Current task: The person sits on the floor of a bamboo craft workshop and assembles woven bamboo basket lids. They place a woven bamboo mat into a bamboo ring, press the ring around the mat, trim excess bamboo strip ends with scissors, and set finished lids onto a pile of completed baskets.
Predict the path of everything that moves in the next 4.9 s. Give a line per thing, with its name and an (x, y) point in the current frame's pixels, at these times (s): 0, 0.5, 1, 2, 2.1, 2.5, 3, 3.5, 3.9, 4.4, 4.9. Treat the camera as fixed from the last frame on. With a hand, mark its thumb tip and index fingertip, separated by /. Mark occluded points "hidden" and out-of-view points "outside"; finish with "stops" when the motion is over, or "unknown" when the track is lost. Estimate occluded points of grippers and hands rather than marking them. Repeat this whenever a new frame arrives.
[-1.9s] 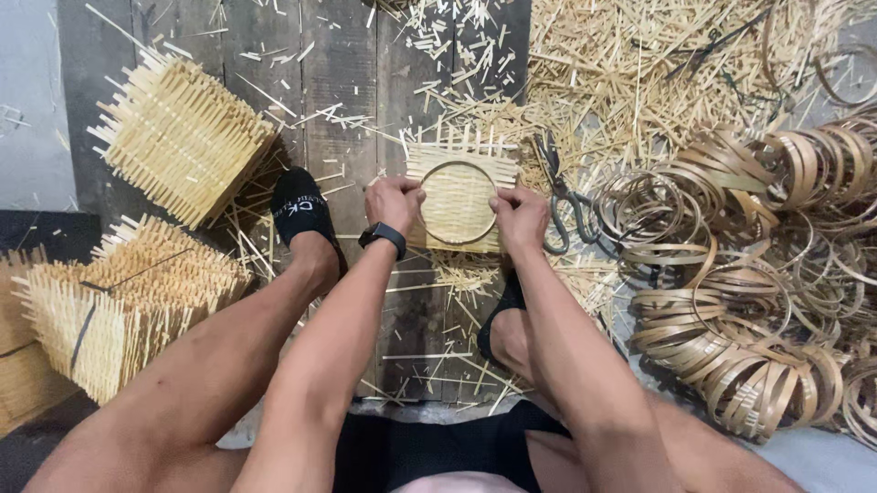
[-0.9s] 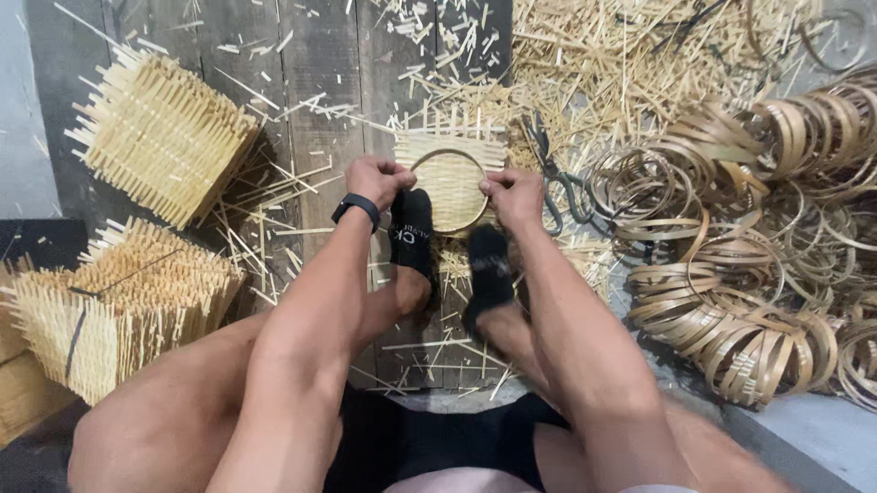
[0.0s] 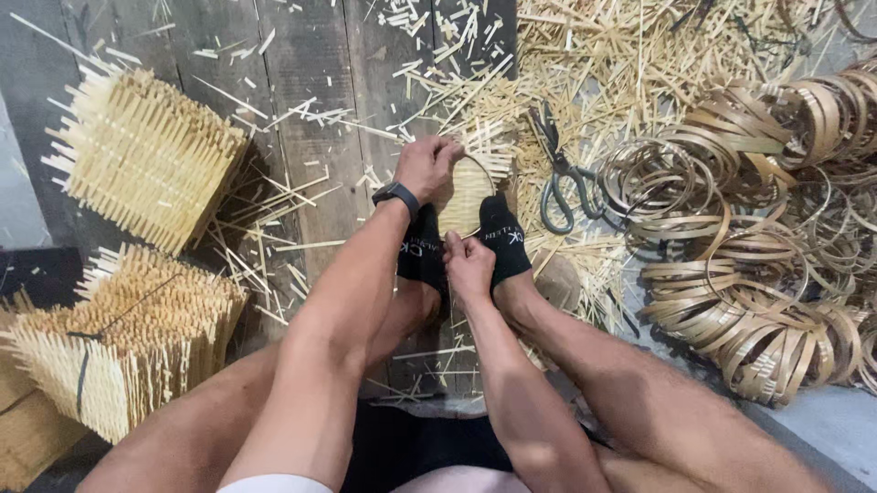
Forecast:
bamboo ring: (459, 199) (457, 192) (492, 175) (456, 160) (454, 162) (448, 168) (465, 179) (465, 180) (463, 182) (463, 184) (452, 180)
woven bamboo mat: (460, 194) (456, 194) (490, 170) (458, 156) (455, 162) (449, 168) (462, 181) (461, 182) (459, 183) (459, 186) (449, 181)
round wooden mold with block handle: hidden hidden (472, 189) (456, 156) (455, 160) (454, 168) (470, 179) (469, 180) (467, 180) (465, 184) (451, 180)
large metal scissors: (560, 170) (560, 170) (560, 170) (576, 169) (598, 175) (551, 191) (538, 178) (536, 174) (536, 173) (545, 169) (532, 174)
left hand: (460, 140)/(458, 141) (464, 133)/(451, 153) (464, 164)/(468, 152) (460, 185)/(459, 139) (457, 179)/(467, 132) (471, 195)/(445, 152) (475, 211)/(476, 165) (486, 206)/(471, 161) (478, 204)/(465, 157) (467, 211)/(474, 168) (475, 212)/(470, 177)
right hand: (447, 225)/(444, 246) (482, 168)/(489, 179) (650, 139)/(670, 117) (573, 208)/(561, 190) (583, 227)/(570, 199) (541, 208)/(566, 190) (548, 191)/(571, 179) (548, 190)/(572, 177) (546, 190)/(569, 178) (552, 197)/(579, 180) (556, 188)/(567, 173)

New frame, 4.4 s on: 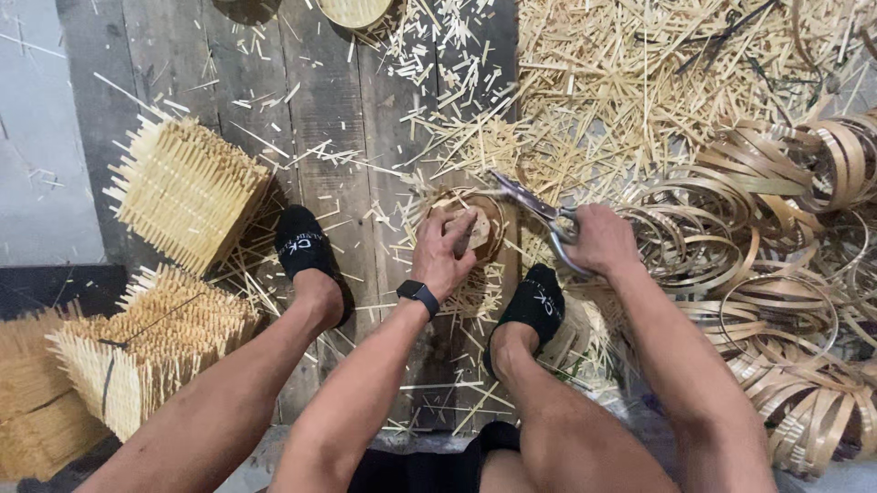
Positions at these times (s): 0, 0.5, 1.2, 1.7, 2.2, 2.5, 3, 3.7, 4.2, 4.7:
bamboo ring: (463, 226) (454, 221) (462, 217) (458, 223) (461, 223) (466, 227) (466, 230) (460, 228) (469, 230) (467, 248)
woven bamboo mat: (463, 227) (454, 223) (462, 219) (458, 224) (461, 225) (466, 228) (466, 231) (460, 229) (468, 231) (467, 249)
round wooden mold with block handle: (466, 226) (453, 221) (462, 216) (462, 222) (461, 222) (468, 225) (468, 230) (463, 225) (469, 230) (468, 253)
large metal scissors: (547, 214) (535, 218) (522, 215) (533, 220) (541, 221) (532, 218) (534, 213) (535, 225) (559, 193) (555, 207)
left hand: (468, 252)/(474, 211) (476, 253)/(471, 219) (470, 249)/(477, 236) (461, 240)/(463, 197) (481, 253)/(481, 212) (475, 259)/(494, 230) (467, 268)/(490, 248) (474, 255)/(470, 242) (482, 260)/(461, 229) (472, 216)/(472, 205)
right hand: (559, 242)/(587, 225) (563, 232)/(574, 217) (550, 230)/(572, 223) (555, 235)/(573, 222) (558, 232)/(577, 221) (557, 238)/(574, 227) (542, 236)/(575, 227) (551, 245)/(574, 233) (551, 223)/(585, 223) (552, 245)/(584, 218)

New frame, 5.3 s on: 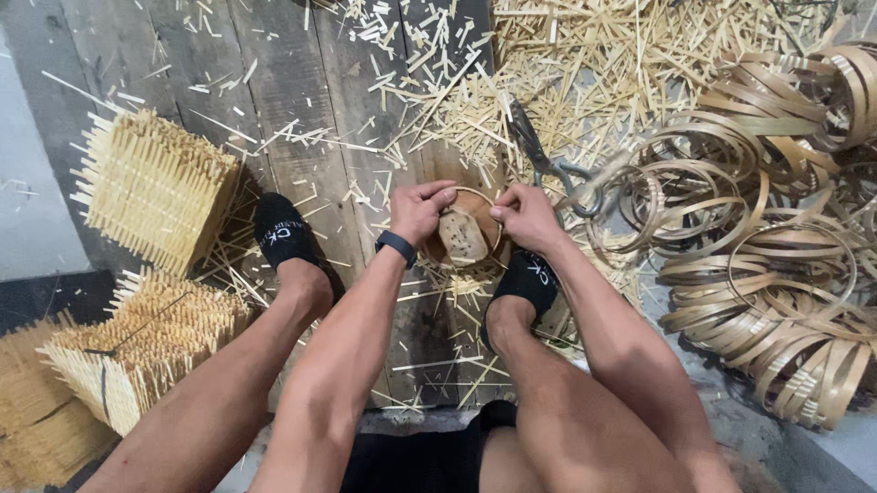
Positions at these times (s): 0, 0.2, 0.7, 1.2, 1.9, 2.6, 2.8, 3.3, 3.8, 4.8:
bamboo ring: (462, 227) (459, 232) (451, 209) (456, 211) (447, 205) hidden hidden hidden hidden hidden
woven bamboo mat: (462, 229) (459, 235) (452, 211) (453, 211) (444, 205) hidden hidden hidden hidden hidden
round wooden mold with block handle: (462, 231) (459, 230) (453, 207) (479, 212) (473, 213) (466, 198) (453, 205) (440, 206) (440, 206) hidden
woven bamboo mat: hidden hidden hidden hidden hidden hidden hidden (156, 159) (193, 108) (438, 216)
left hand: (454, 191)/(454, 182) (440, 187)/(444, 182) (437, 231)/(440, 222) (462, 244)/(446, 195) (421, 165)/(434, 179) (434, 153)/(427, 149) (429, 181)/(431, 177) (194, 184)/(187, 169) (234, 145)/(231, 136) (405, 223)/(381, 202)
right hand: (490, 209)/(497, 208) (492, 215)/(493, 217) (486, 222)/(489, 225) (470, 226)/(484, 196) (477, 217)/(479, 201) (484, 206)/(479, 202) (499, 186)/(470, 188) (486, 201)/(483, 205) (503, 179)/(485, 187) (567, 197)/(569, 168)

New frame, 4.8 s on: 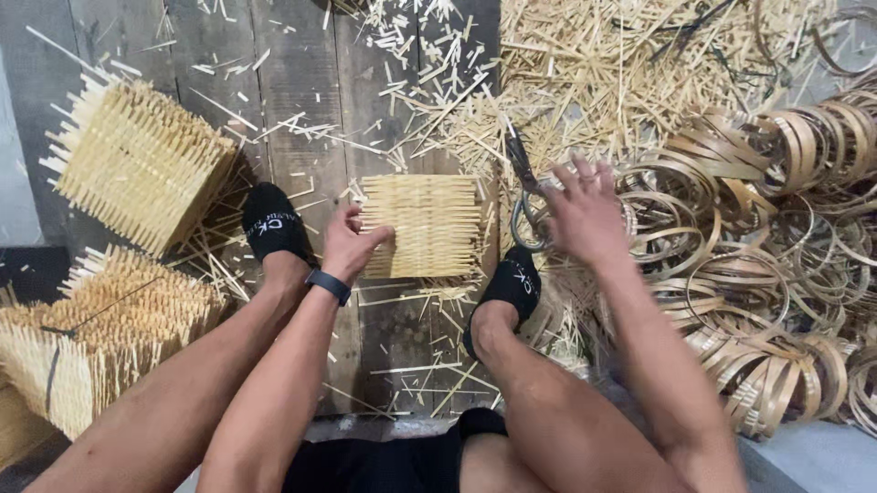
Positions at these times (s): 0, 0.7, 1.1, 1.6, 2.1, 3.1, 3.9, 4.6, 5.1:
bamboo ring: hidden (720, 165) (546, 176) hidden hidden (418, 197) (427, 219) stops
left hand: (390, 228)/(366, 207) (407, 199)/(392, 179) (464, 211)/(494, 198) (523, 186)/(515, 215) (366, 58)/(454, 52) (374, 141)/(364, 168) (386, 207)/(383, 198) (393, 215)/(387, 201) (389, 209)/(386, 205)
right hand: (545, 217)/(548, 192) (730, 138)/(714, 161) (598, 164)/(604, 144) (529, 181)/(524, 123) (411, 157)/(399, 143) (482, 144)/(482, 186) (464, 205)/(468, 192) (463, 202)/(468, 194) (465, 198)/(472, 190)

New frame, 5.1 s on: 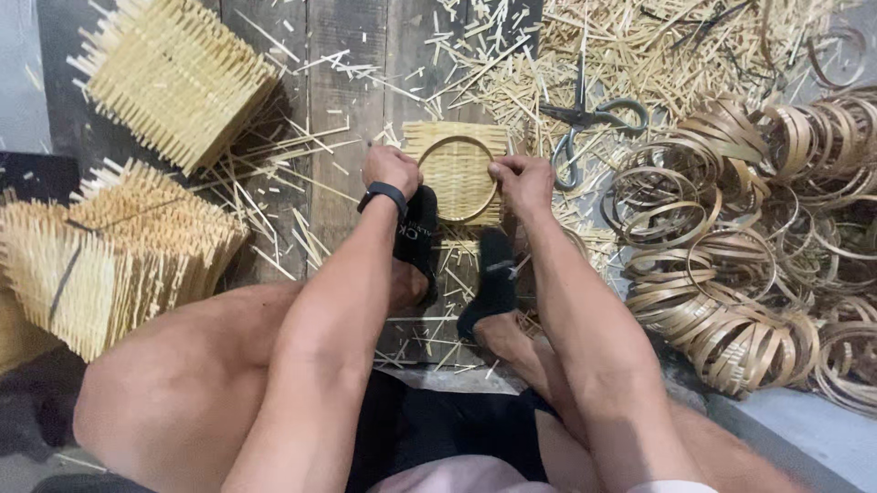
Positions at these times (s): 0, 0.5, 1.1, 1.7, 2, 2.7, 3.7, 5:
large metal scissors: (580, 118) (580, 118) (580, 118) (580, 118) (580, 118) (568, 126) (525, 219) (517, 179)
woven bamboo mat: (455, 171) (455, 171) (465, 182) (459, 189) (470, 165) (456, 173) (471, 163) (482, 172)
bamboo ring: (456, 178) (449, 187) (460, 190) (456, 192) (467, 163) (448, 174) (464, 166) (476, 177)
left hand: (414, 167)/(412, 163) (418, 179)/(408, 171) (460, 138)/(460, 142) (462, 134)/(454, 148) (466, 158)/(459, 128) (472, 196)/(445, 146) (463, 201)/(473, 154) (478, 201)/(497, 158)
right hand: (491, 163)/(497, 157) (484, 169)/(489, 164) (442, 218)/(436, 237) (479, 172)/(482, 177) (607, 131)/(611, 138) (553, 184)/(600, 125) (509, 215)/(509, 220) (538, 198)/(563, 184)

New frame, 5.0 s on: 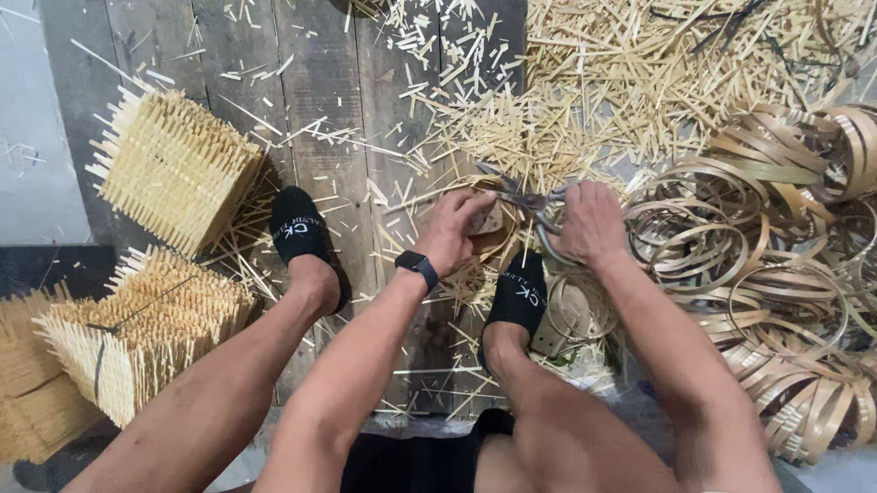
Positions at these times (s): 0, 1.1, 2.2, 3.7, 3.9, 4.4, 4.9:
large metal scissors: (530, 204) (544, 200) (522, 199) (593, 163) (578, 154) stops
woven bamboo mat: (476, 216) (458, 210) (461, 215) (464, 208) (468, 218) (469, 242) (462, 225)
bamboo ring: (474, 216) (458, 209) (461, 214) (464, 207) (468, 217) (469, 240) (462, 223)
left hand: (481, 240)/(494, 196) (484, 236)/(446, 185) (455, 238)/(489, 207) (444, 177)/(431, 179) (455, 181)/(457, 171) (442, 202)/(447, 197) (445, 237)/(451, 230)
right hand: (553, 224)/(581, 207) (561, 210)/(579, 203) (544, 221)/(568, 198) (560, 194)/(616, 189) (548, 191)/(578, 172) (497, 220)/(498, 227) (493, 225)/(500, 232)

